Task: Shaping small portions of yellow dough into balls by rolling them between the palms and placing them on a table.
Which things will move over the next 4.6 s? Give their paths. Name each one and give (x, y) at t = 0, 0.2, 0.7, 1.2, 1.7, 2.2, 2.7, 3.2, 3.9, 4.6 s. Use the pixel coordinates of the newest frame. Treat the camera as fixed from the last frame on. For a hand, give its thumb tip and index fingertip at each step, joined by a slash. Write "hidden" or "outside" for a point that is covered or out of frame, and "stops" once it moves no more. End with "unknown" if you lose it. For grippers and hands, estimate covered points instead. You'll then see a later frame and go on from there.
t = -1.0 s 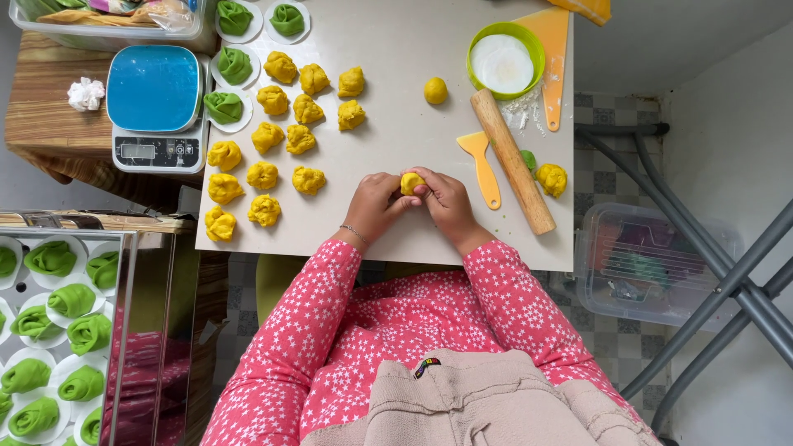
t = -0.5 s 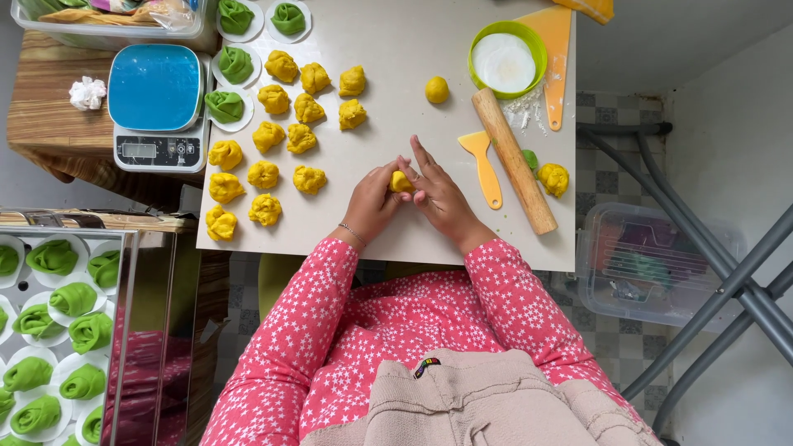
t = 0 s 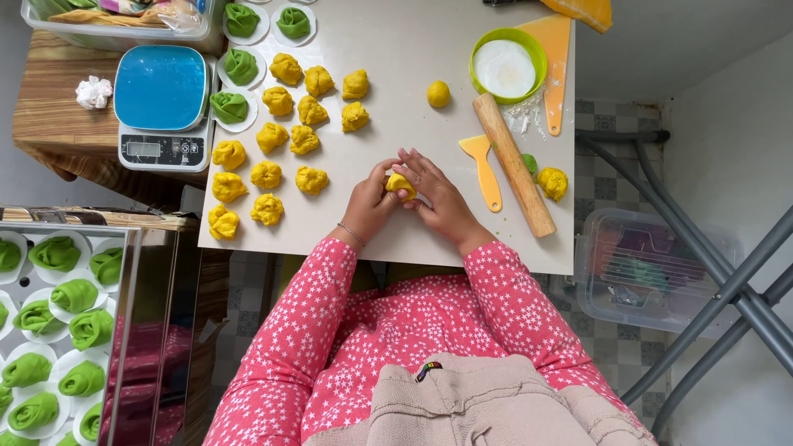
yellow dough portion: (400, 186) (404, 187) (407, 189) (408, 189) (414, 197) (413, 197) (412, 195) (410, 195) (403, 190) (408, 188)
left hand: (404, 190)/(397, 163) (407, 187)/(408, 177) (394, 182)/(410, 193) (415, 200)/(410, 191) (421, 208)/(419, 194) (414, 198)/(415, 199) (419, 205)/(410, 195) (419, 205)/(412, 192) (405, 184)/(406, 189) (415, 197)/(410, 187)
right hand: (400, 201)/(391, 167) (397, 208)/(398, 168) (395, 204)/(393, 169) (398, 206)/(402, 177) (398, 214)/(406, 163) (396, 204)/(397, 169) (396, 201)/(400, 173) (397, 205)/(400, 165) (392, 204)/(394, 167) (416, 188)/(405, 173)

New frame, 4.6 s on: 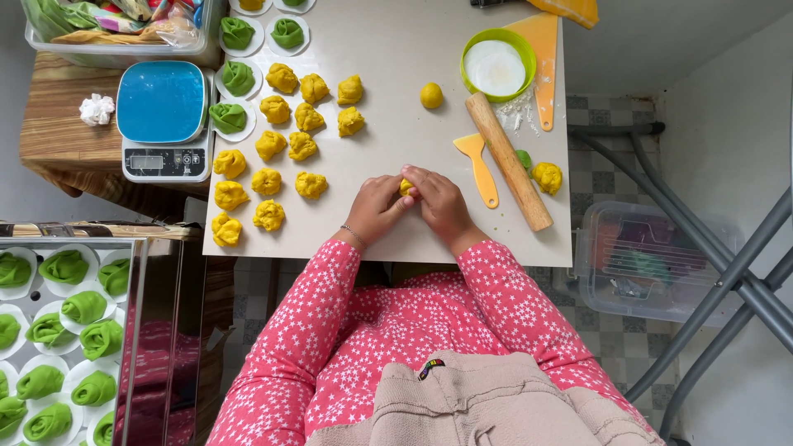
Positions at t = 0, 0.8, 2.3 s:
left hand: (414, 196)/(409, 186) (404, 188)/(396, 166) (412, 195)/(410, 181)
right hand: (414, 187)/(402, 173) (403, 200)/(390, 160) (396, 204)/(397, 162)

